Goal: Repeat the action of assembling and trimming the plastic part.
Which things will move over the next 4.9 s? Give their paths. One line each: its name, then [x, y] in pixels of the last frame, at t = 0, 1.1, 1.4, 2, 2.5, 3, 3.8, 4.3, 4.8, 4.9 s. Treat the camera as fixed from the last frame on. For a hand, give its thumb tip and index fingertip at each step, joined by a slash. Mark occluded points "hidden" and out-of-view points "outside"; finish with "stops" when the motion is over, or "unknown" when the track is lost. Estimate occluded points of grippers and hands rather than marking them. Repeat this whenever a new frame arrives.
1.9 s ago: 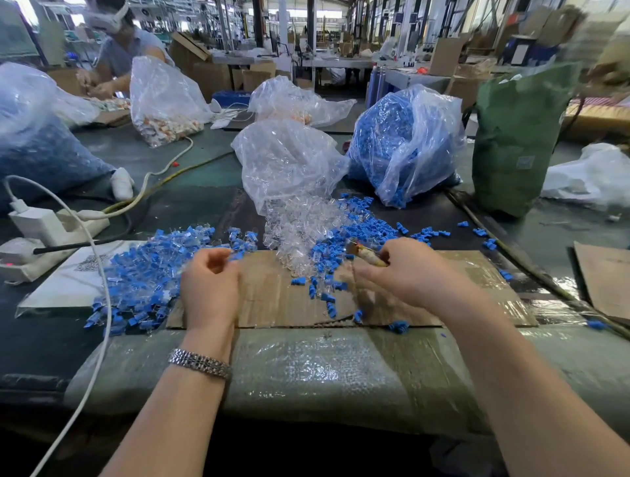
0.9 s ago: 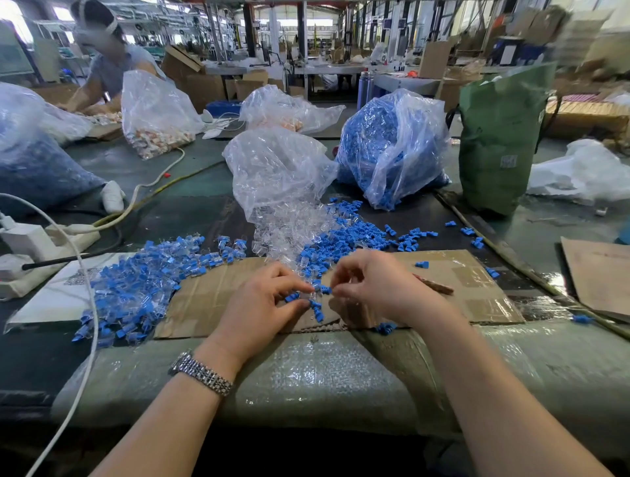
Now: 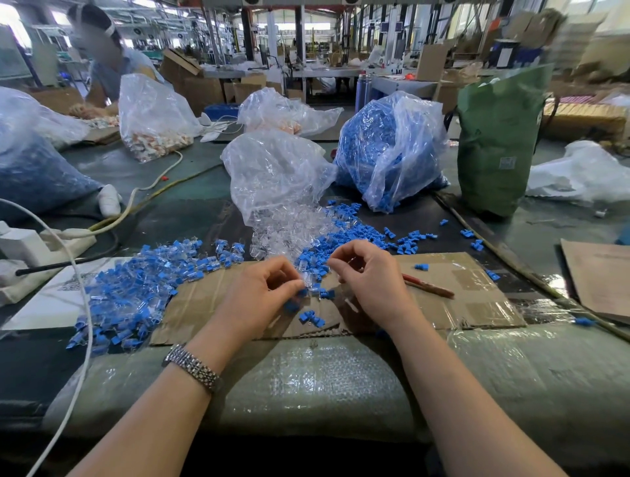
red-handled cutting pliers: [411, 281] [411, 281] [411, 281] [411, 281] [354, 262] [297, 272] [287, 274] [354, 263] [387, 277] [387, 277]
small blue plastic part: hidden [312, 276] [307, 272] [303, 276] [294, 259] [280, 245] [280, 250] hidden hidden hidden
left hand: [303, 285]/[300, 287] [304, 278]/[305, 273] [302, 285]/[310, 269] [299, 283]/[308, 273] [286, 267]/[293, 259] [273, 255]/[279, 240] [278, 259]/[281, 249] [288, 290]/[282, 289] [285, 283]/[280, 279] [286, 286]/[283, 278]
right hand: [331, 261]/[333, 261] [313, 270]/[313, 268] [312, 271]/[312, 269] [305, 276]/[306, 273] [365, 267]/[380, 274] [295, 282]/[310, 292] [286, 272]/[310, 295] [348, 271]/[381, 258] [324, 288]/[324, 285] [327, 281]/[328, 279]

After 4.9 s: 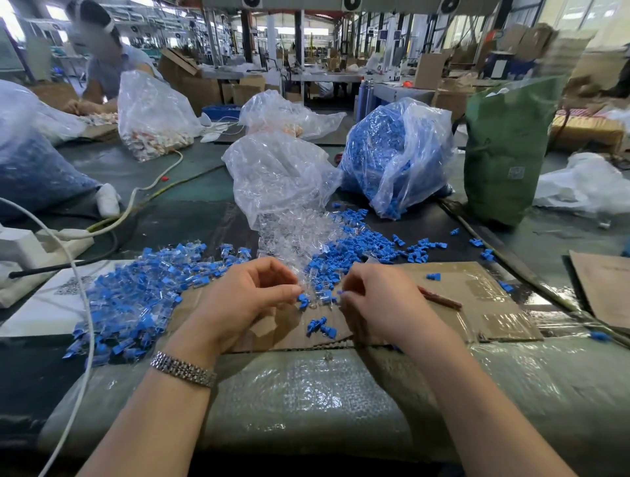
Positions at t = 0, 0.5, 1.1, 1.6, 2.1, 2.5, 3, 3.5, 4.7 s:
red-handled cutting pliers: [425, 294] [425, 294] [425, 294] [425, 294] [377, 277] [330, 285] [322, 291] [369, 251] [402, 286]
small blue plastic part: [340, 293] [304, 272] [304, 276] [305, 276] [297, 262] [285, 250] [290, 260] hidden hidden
left hand: [299, 296]/[295, 286] [293, 288]/[294, 273] [305, 282]/[307, 271] [299, 286]/[308, 272] [288, 275]/[297, 262] [279, 262]/[285, 246] [287, 271]/[294, 256] [222, 260]/[220, 239] [313, 288]/[313, 286]
right hand: [340, 290]/[340, 288] [311, 270]/[310, 269] [313, 273]/[308, 273] [311, 277]/[305, 273] [378, 285]/[396, 292] [323, 301]/[325, 312] [295, 289]/[320, 314] [350, 259]/[373, 280] [321, 283]/[317, 278]

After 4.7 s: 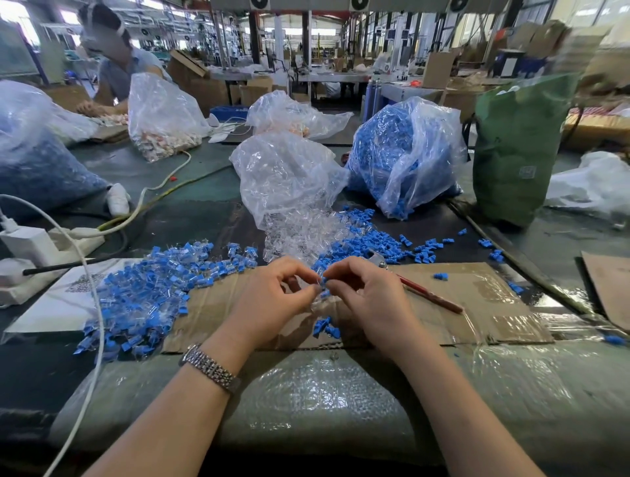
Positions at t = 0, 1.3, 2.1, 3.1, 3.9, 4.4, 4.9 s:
red-handled cutting pliers: [409, 286] [381, 261] [327, 284] [390, 286] [420, 286] stops
small blue plastic part: [323, 281] [305, 258] [301, 259] hidden hidden hidden hidden
left hand: [319, 287]/[319, 285] [300, 267]/[305, 257] [300, 266]/[304, 255] [271, 263]/[274, 259] [303, 285]/[304, 277] [301, 282]/[302, 282] [292, 274]/[293, 262]
right hand: [328, 283]/[324, 278] [381, 278]/[393, 289] [304, 286]/[324, 316] [372, 297]/[402, 285] [359, 303]/[355, 301] [331, 269]/[330, 270] [329, 264]/[328, 261]

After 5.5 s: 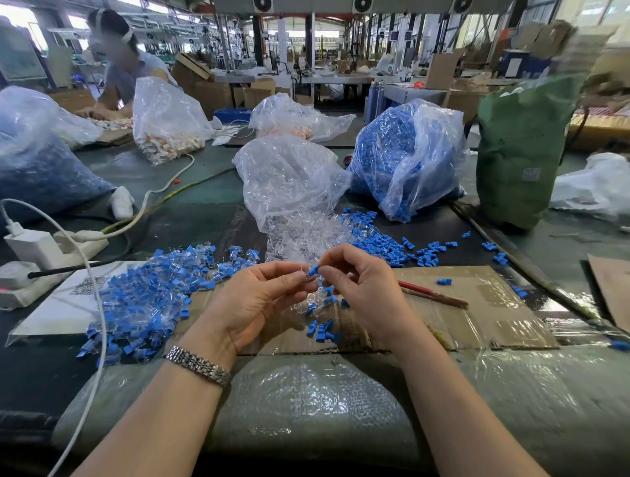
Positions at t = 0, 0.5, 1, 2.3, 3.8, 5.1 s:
red-handled cutting pliers: [411, 289] [411, 289] [382, 286] [329, 287] [437, 305] [378, 273]
small blue plastic part: [314, 271] [312, 280] [307, 271] [298, 258] hidden hidden
small blue plastic part: hidden hidden hidden hidden [333, 271] [309, 275]
left hand: [302, 278]/[307, 270] [304, 291]/[310, 277] [301, 282]/[305, 272] [297, 269]/[300, 256] [302, 289]/[302, 283] [301, 283]/[308, 273]
right hand: [321, 272]/[320, 271] [316, 278]/[314, 277] [374, 298]/[398, 283] [310, 290]/[322, 312] [335, 270]/[336, 271] [358, 279]/[384, 263]

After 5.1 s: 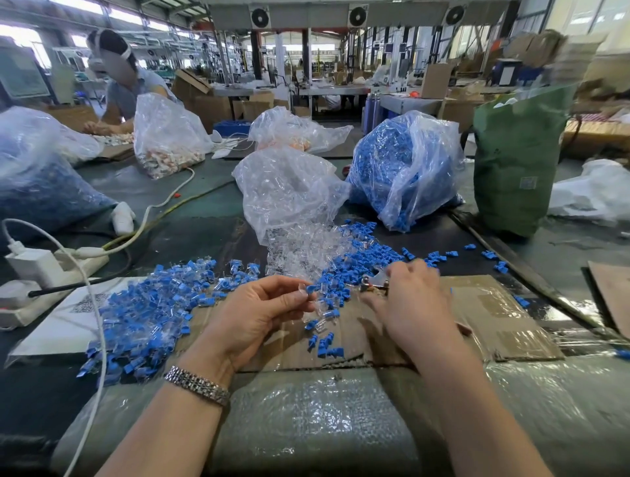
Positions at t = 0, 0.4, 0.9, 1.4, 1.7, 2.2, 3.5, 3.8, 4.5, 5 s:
red-handled cutting pliers: [379, 286] [378, 283] [327, 299] [326, 307] [383, 275] [414, 299] [414, 299] [384, 294] [333, 296] [327, 302]
small blue plastic part: [309, 289] [296, 274] [296, 272] [298, 278] hidden hidden hidden hidden hidden hidden
small blue plastic part: hidden hidden hidden hidden hidden hidden [317, 297] [311, 286] [299, 272] [301, 281]
left hand: [302, 298]/[309, 287] [291, 285]/[298, 273] [293, 283]/[300, 267] [296, 286]/[301, 271] [250, 278]/[253, 257] [312, 315]/[311, 310] [310, 306]/[320, 296] [304, 295]/[311, 286] [296, 282]/[299, 269] [299, 290]/[302, 276]
right hand: [359, 292]/[385, 275] [367, 295]/[381, 311] [311, 310]/[322, 325] [297, 302]/[323, 334] [365, 280]/[387, 298] [335, 305]/[328, 305] [323, 299]/[320, 292] [369, 299]/[398, 286] [319, 310]/[329, 320] [301, 300]/[331, 330]

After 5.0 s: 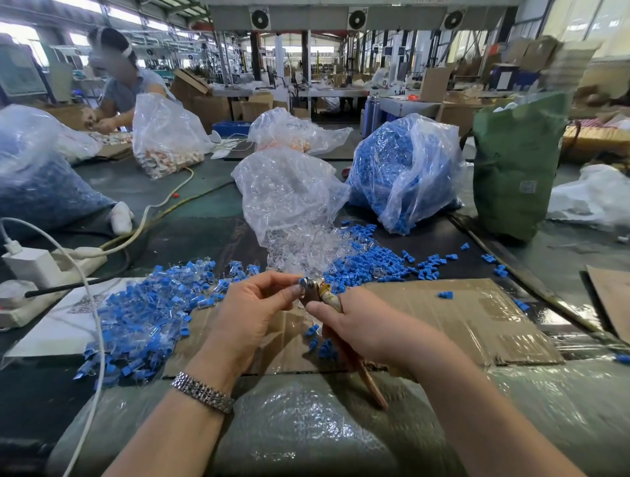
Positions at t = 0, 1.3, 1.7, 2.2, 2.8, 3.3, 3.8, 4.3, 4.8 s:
red-handled cutting pliers: [330, 305] [426, 314] [426, 314] [426, 314] [426, 314] [379, 292] [368, 289] [329, 301] [326, 300]
small blue plastic part: hidden hidden hidden [341, 277] [318, 294] [312, 288] [298, 271] [300, 274] [301, 278]
small clear plastic part: hidden hidden [301, 299] [307, 287] [314, 298] [304, 287] [300, 277] hidden hidden
left hand: [301, 293]/[303, 279] [305, 308]/[308, 298] [300, 303]/[304, 295] [301, 295]/[308, 289] [312, 303]/[317, 294] [306, 298]/[314, 283] [296, 282]/[300, 270] [297, 286]/[303, 271] [298, 287]/[302, 272]
right hand: [303, 303]/[332, 333] [334, 298]/[333, 294] [340, 291]/[340, 288] [341, 281]/[346, 277] [322, 295]/[320, 290] [362, 297]/[398, 285] [350, 302]/[355, 319] [309, 308]/[323, 332] [305, 295]/[324, 334]

